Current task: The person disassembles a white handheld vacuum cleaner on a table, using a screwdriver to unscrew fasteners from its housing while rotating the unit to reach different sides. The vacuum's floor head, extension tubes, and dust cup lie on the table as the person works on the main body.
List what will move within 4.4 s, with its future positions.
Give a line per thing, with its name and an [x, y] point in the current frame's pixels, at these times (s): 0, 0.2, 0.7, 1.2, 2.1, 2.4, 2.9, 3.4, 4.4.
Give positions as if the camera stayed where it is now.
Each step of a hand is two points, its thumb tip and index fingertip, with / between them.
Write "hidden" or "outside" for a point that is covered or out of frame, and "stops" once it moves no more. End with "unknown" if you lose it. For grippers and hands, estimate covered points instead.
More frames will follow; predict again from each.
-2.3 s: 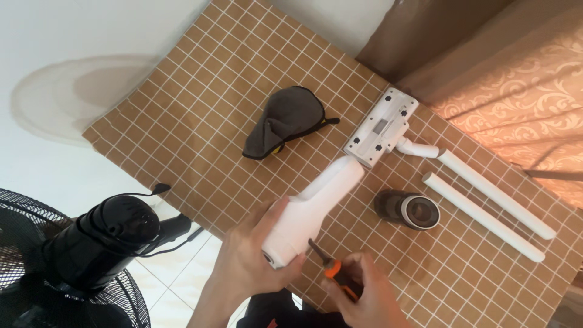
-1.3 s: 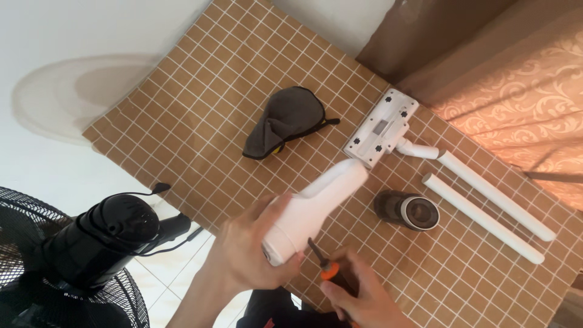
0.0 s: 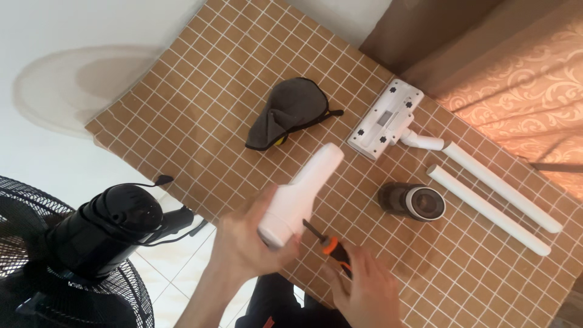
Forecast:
white handheld vacuum body: [298, 197] [298, 204] [295, 214] [280, 219] [269, 228] [265, 222] [256, 216] [258, 214] [263, 205]
orange and black screwdriver: [332, 247] [330, 254] [325, 271] [332, 265] [337, 219] [333, 216] stops
left hand: [294, 237]/[273, 187] [293, 240]/[272, 187] [288, 253]/[273, 199] [297, 252]/[268, 188] [255, 239]/[245, 192] [255, 231]/[243, 190] [263, 224]/[242, 193] [264, 217]/[244, 190] [279, 219]/[257, 187]
right hand: [326, 269]/[345, 244] [329, 265]/[341, 245] [329, 279]/[322, 286] [341, 264]/[323, 272] [338, 230]/[345, 219] [331, 227]/[339, 211] [330, 179]/[324, 170] [303, 174]/[305, 166] [275, 212]/[279, 207]

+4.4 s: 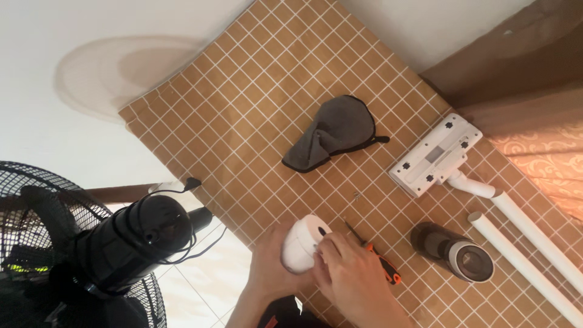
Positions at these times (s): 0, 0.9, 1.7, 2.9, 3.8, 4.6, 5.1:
white handheld vacuum body: [302, 243] [293, 273] [238, 267] [362, 267] [415, 307] [285, 264] [265, 263]
left hand: [318, 262]/[298, 221] [303, 284]/[287, 240] [244, 268]/[228, 236] [377, 296]/[356, 236] outside/[420, 265] [279, 263]/[263, 233] [258, 271]/[243, 233]
right hand: [317, 257]/[323, 253] [327, 241]/[330, 233] [268, 232]/[263, 219] [390, 294]/[399, 284] [461, 322]/[468, 309] [359, 228]/[359, 207] [342, 217]/[343, 201]

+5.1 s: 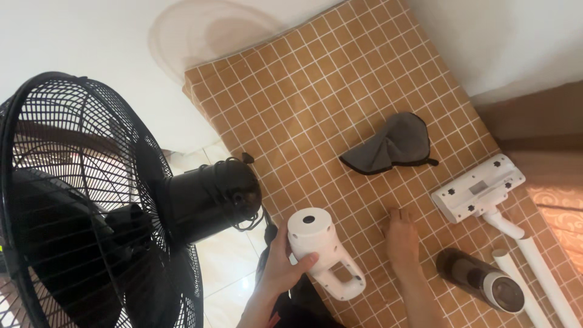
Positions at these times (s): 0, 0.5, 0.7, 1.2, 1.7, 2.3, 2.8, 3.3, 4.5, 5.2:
white handheld vacuum body: [322, 251] [322, 244] [326, 242] [343, 246] [382, 258] [405, 279] [338, 264] [314, 263] [356, 280] [377, 290]
left hand: [317, 257]/[300, 218] [313, 247]/[300, 209] [313, 245]/[302, 208] [333, 244]/[324, 215] [377, 256]/[362, 221] [398, 270]/[385, 235] [332, 252]/[320, 229] [308, 256]/[292, 222] [345, 271]/[333, 240] [360, 287]/[343, 254]
right hand: [385, 225]/[390, 211] [387, 232]/[388, 219] [383, 246]/[385, 235] [390, 281]/[393, 270] [432, 292]/[436, 284] [470, 322]/[472, 315] [398, 252]/[398, 242] [385, 225]/[383, 214] [412, 269]/[411, 261] [428, 310]/[430, 303]

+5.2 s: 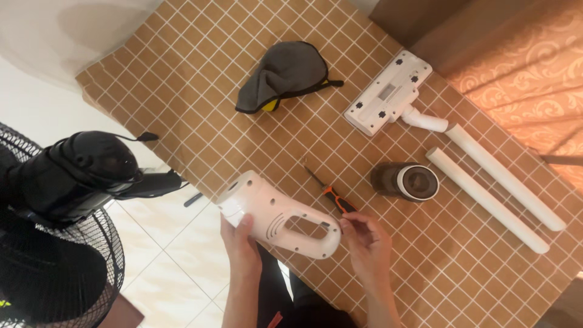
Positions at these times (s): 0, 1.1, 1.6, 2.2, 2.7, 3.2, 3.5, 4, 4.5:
white handheld vacuum body: [275, 216] [271, 183] [248, 161] [247, 142] [252, 135] [273, 127] [285, 129] [293, 143] [291, 153]
left hand: [248, 216]/[236, 192] [243, 180]/[230, 163] [213, 156]/[204, 146] [211, 136]/[208, 128] [216, 127]/[216, 119] [243, 124]/[230, 113] [258, 126]/[244, 113] [266, 145]/[248, 131] [263, 157]/[248, 142]
right hand: [345, 224]/[347, 216] [342, 199]/[346, 190] [309, 171]/[312, 159] [305, 159]/[309, 153] [325, 149]/[325, 149] [344, 148]/[343, 148] [346, 158]/[348, 157] [354, 171]/[357, 166] [351, 176]/[355, 175]

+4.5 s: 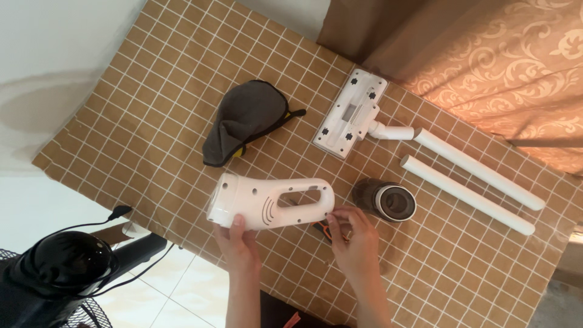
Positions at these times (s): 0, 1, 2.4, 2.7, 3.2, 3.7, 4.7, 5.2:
white handheld vacuum body: [267, 201] [218, 203] [211, 188] [227, 189] [263, 215] [281, 258] [266, 248] [271, 231]
left hand: [239, 216]/[221, 199] [176, 226]/[171, 203] [174, 209]/[166, 188] [189, 209]/[182, 184] [231, 239]/[218, 210] [251, 289]/[240, 251] [234, 279]/[223, 245] [244, 256]/[225, 225]
right hand: [329, 217]/[332, 213] [283, 207]/[287, 193] [262, 215]/[265, 207] [270, 220]/[268, 211] [300, 250]/[300, 237] [319, 287]/[319, 276] [304, 274]/[299, 263] [305, 256]/[307, 247]

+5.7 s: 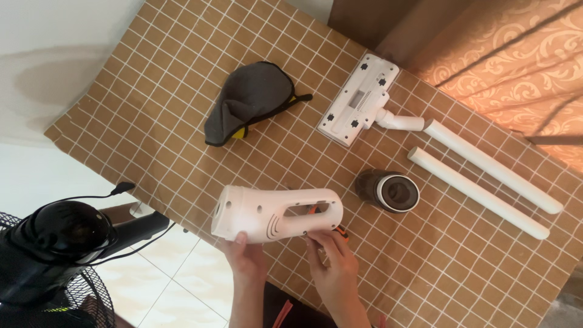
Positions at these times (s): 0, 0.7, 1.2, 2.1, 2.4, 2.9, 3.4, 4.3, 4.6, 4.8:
white handheld vacuum body: [273, 213] [249, 222] [246, 234] [256, 230] [254, 227] [263, 230] [270, 232] [280, 235] [284, 242] [288, 239]
orange and black screwdriver: [326, 219] [326, 219] [314, 216] [315, 231] [301, 244] [291, 254] [293, 250] [301, 243] [311, 230] [311, 228]
left hand: [244, 235]/[227, 207] [211, 235]/[213, 215] [229, 226]/[218, 209] [252, 235]/[234, 207] [253, 232]/[232, 203] [270, 237]/[242, 204] [279, 238]/[253, 205] [292, 234]/[265, 207] [298, 234]/[274, 208] [305, 232]/[276, 206]
right hand: [309, 242]/[312, 233] [314, 244]/[316, 240] [328, 241]/[333, 219] [344, 249]/[345, 227] [332, 262]/[333, 237] [319, 277]/[323, 247] [314, 277]/[323, 249] [322, 273]/[315, 247] [315, 245]/[329, 226] [317, 247]/[334, 225]

